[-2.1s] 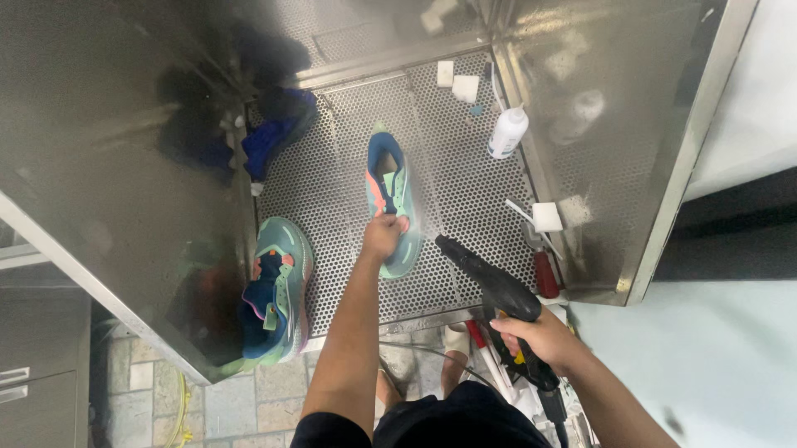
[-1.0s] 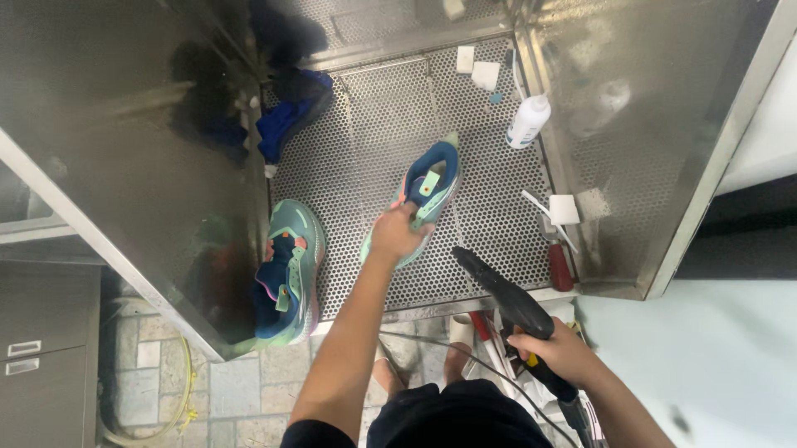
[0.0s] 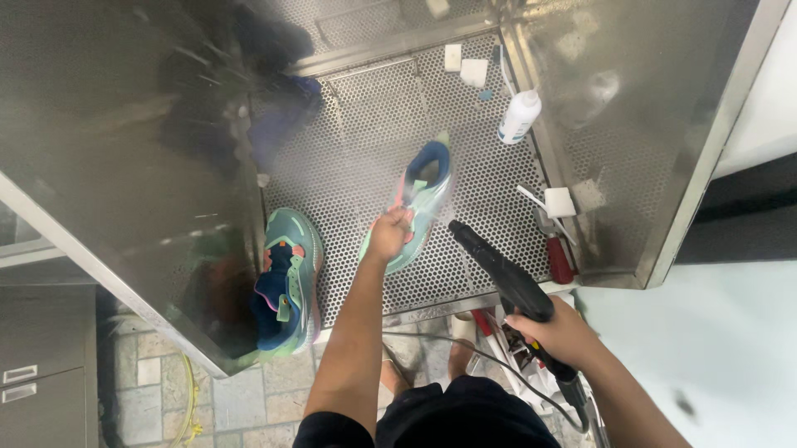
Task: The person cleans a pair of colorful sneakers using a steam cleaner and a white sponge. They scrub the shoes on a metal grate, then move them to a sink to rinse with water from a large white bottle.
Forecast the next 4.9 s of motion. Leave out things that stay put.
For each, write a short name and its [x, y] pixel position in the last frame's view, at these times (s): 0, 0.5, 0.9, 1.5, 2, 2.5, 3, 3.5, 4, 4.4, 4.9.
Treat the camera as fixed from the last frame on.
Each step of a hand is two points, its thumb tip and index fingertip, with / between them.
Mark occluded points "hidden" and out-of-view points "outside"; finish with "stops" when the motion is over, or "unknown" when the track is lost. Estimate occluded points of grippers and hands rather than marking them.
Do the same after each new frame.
mint green and coral sneaker: [412, 207] [410, 204] [388, 206] [374, 194] [379, 177] [376, 172] [378, 174] [371, 175] [375, 175] [371, 172] [369, 173]
black steam spray gun: [518, 285] [511, 291] [534, 304] [531, 295] [511, 316] [503, 298] [504, 286] [508, 274] [486, 270] stops
left hand: [413, 213]/[416, 223] [408, 214]/[412, 218] [387, 231]/[386, 215] [363, 188]/[333, 188] [369, 172]/[328, 160] [388, 192]/[360, 158] [389, 198]/[361, 164] [386, 198]/[359, 163] [389, 200]/[360, 165] [392, 197]/[361, 161] [390, 196]/[357, 159]
right hand: [509, 320]/[518, 326] [503, 327]/[508, 328] [522, 335]/[527, 339] [523, 330]/[534, 322] [503, 349]/[502, 333] [490, 327]/[503, 342] [491, 315]/[503, 325] [495, 305]/[506, 315] [474, 302]/[487, 314] [469, 294]/[481, 305] [466, 302]/[480, 312]

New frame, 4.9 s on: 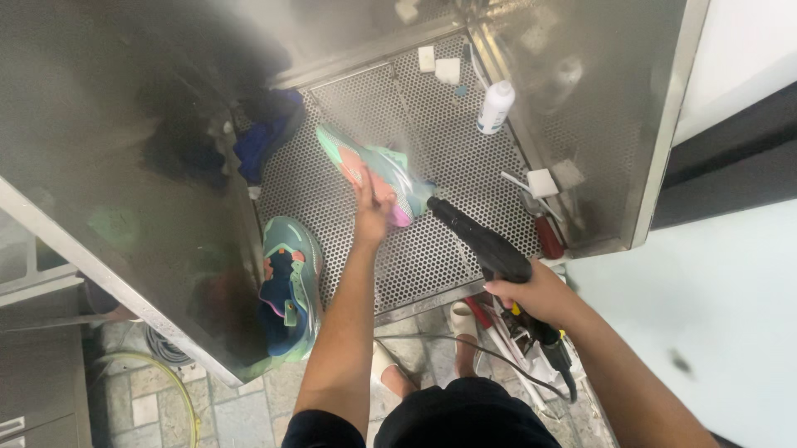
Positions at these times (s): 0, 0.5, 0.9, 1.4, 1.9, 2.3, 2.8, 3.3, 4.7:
mint green and coral sneaker: [375, 175] [383, 194] [389, 200] [387, 205] [381, 203] [397, 186] [411, 174] [413, 171] [411, 166]
black steam spray gun: [498, 254] [522, 292] [506, 285] [476, 295] [471, 313] [501, 321] [495, 313] [497, 306] [508, 295]
left hand: [397, 196]/[362, 163] [375, 235]/[366, 179] [382, 246]/[357, 209] [376, 258]/[357, 212] [365, 248]/[354, 213] [397, 234]/[379, 208] [401, 222]/[394, 196] [403, 221]/[396, 192] [419, 237]/[429, 226]
right hand: [487, 288]/[501, 296] [513, 329]/[525, 331] [501, 318]/[516, 317] [473, 329]/[482, 326] [468, 351]/[475, 338] [494, 359]/[506, 352] [491, 346]/[496, 334] [495, 342]/[504, 336] [502, 325]/[513, 325]

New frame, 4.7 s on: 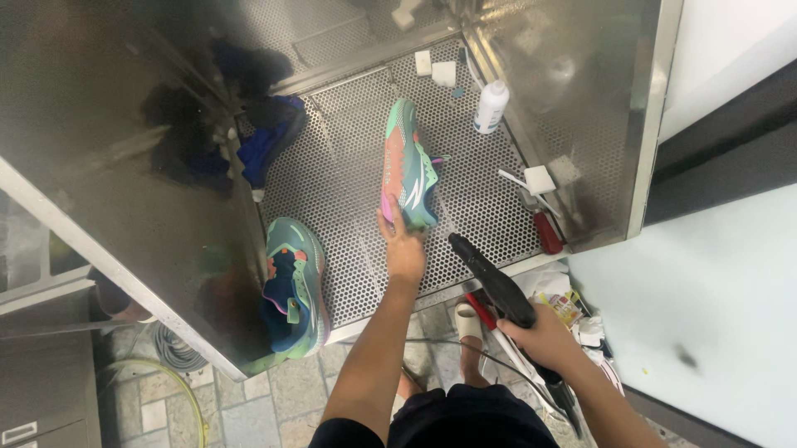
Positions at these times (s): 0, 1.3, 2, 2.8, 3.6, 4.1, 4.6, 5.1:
mint green and coral sneaker: [407, 168] [380, 170] [382, 169] [374, 172] [380, 186] [390, 208] [385, 239] [380, 235]
black steam spray gun: [506, 294] [495, 306] [492, 305] [502, 308] [472, 300] [511, 308] [499, 245] [487, 202]
left hand: [416, 238]/[426, 227] [398, 231]/[399, 226] [403, 229]/[405, 227] [378, 211]/[372, 201] [398, 237]/[388, 225] [387, 239]/[377, 223] [363, 256]/[361, 232] [357, 265]/[349, 238]
right hand: [500, 324]/[511, 323] [490, 340]/[499, 338] [482, 336]/[490, 334] [497, 342]/[506, 336] [470, 331]/[476, 325] [508, 342]/[513, 338] [498, 258]/[509, 255] [532, 199]/[542, 179]

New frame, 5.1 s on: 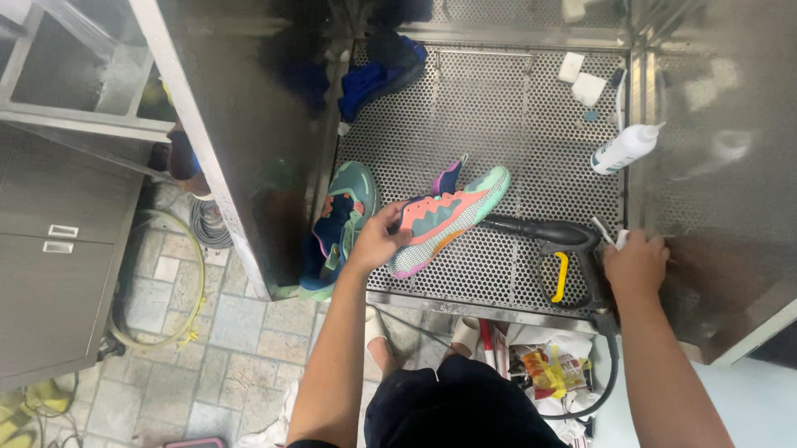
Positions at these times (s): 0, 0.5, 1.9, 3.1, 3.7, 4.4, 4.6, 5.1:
mint green and coral sneaker: [445, 218] [444, 234] [427, 232] [447, 232] [451, 234] [446, 245] [454, 249] [451, 241]
white square sponge: [621, 239] [615, 218] [398, 245] [494, 215] [486, 224] [491, 233] [489, 246] [512, 219]
left hand: [410, 236]/[413, 207] [413, 257]/[414, 230] [393, 268]/[399, 235] [444, 266]/[422, 257] [446, 271]/[428, 258] [446, 297]/[442, 273] [438, 247]/[427, 223] [445, 247]/[428, 241]
right hand: [609, 250]/[631, 236] [602, 230]/[617, 211] [405, 252]/[408, 241] [495, 223]/[498, 223] [485, 242]/[490, 234] [485, 237]/[491, 226] [479, 250]/[484, 239] [510, 231]/[521, 220]

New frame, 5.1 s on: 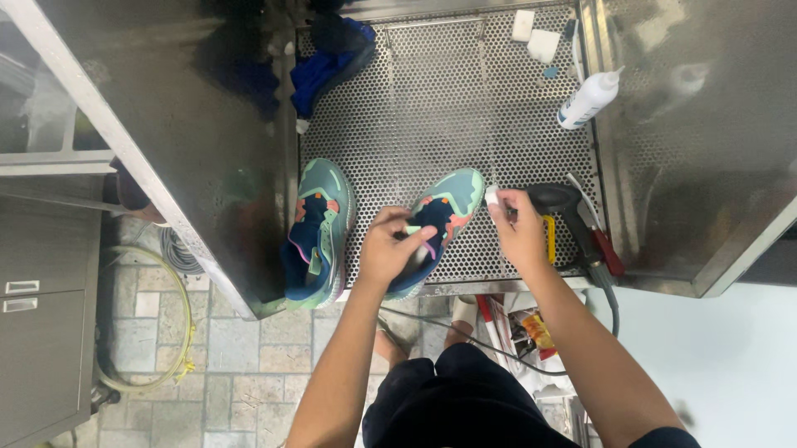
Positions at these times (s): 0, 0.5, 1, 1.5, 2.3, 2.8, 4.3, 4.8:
mint green and coral sneaker: [436, 228] [429, 231] [415, 232] [406, 230] [404, 232] [411, 236] [410, 226] [418, 203]
white square sponge: [493, 197] [504, 212] [466, 199] [433, 197] [442, 181] [409, 218] [471, 218] [457, 218]
left hand: [431, 235]/[413, 232] [401, 245]/[385, 224] [415, 281]/[400, 237] [413, 280]/[400, 226] [418, 288]/[397, 240] [411, 282]/[391, 232] [402, 240]/[389, 220] [373, 324]/[379, 302]
right hand: [493, 209]/[502, 197] [522, 205]/[518, 194] [472, 210]/[475, 192] [425, 214]/[431, 190] [440, 192]/[439, 171] [414, 228]/[406, 213] [471, 209]/[471, 196] [461, 216]/[460, 210]

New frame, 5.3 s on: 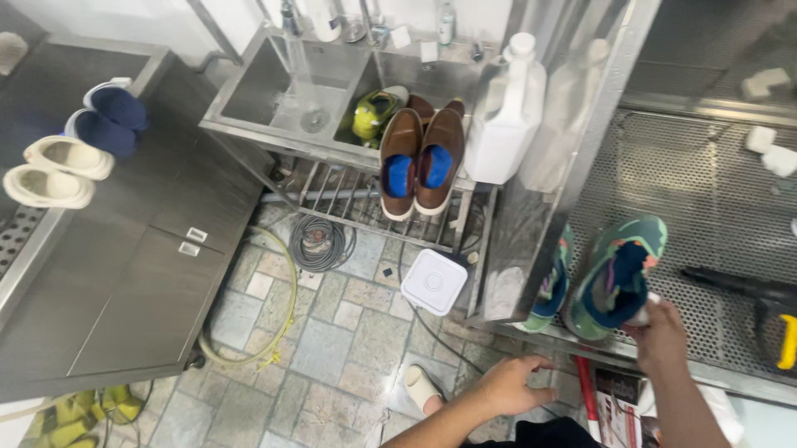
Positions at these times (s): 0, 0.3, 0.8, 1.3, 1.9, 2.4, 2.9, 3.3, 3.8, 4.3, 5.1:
mint green and coral sneaker: [615, 276] [616, 277] [637, 274] [643, 283] [643, 279] [638, 278] [644, 272] [678, 273] [700, 267] [706, 272] [700, 266]
white square sponge: [645, 310] [642, 316] [694, 260] [687, 257] [695, 256] [641, 304] [667, 292] [683, 299] [682, 311] [719, 277] [700, 276]
left hand: [555, 398]/[552, 365] [631, 363]/[632, 326] [621, 318]/[615, 310] [648, 337]/[581, 271] [653, 331]/[574, 267] [627, 350]/[588, 280] [639, 350]/[596, 283] [664, 338]/[646, 272] [686, 331]/[672, 264] [682, 331]/[683, 262] [695, 333]/[681, 259]
right hand: [650, 302]/[651, 295] [646, 312]/[640, 297] [693, 270]/[696, 251] [682, 272]/[685, 256] [690, 270]/[689, 253] [645, 321]/[641, 303] [660, 303]/[659, 286] [671, 310]/[673, 293] [688, 318]/[689, 304] [706, 301]/[705, 289] [701, 281]/[704, 274]

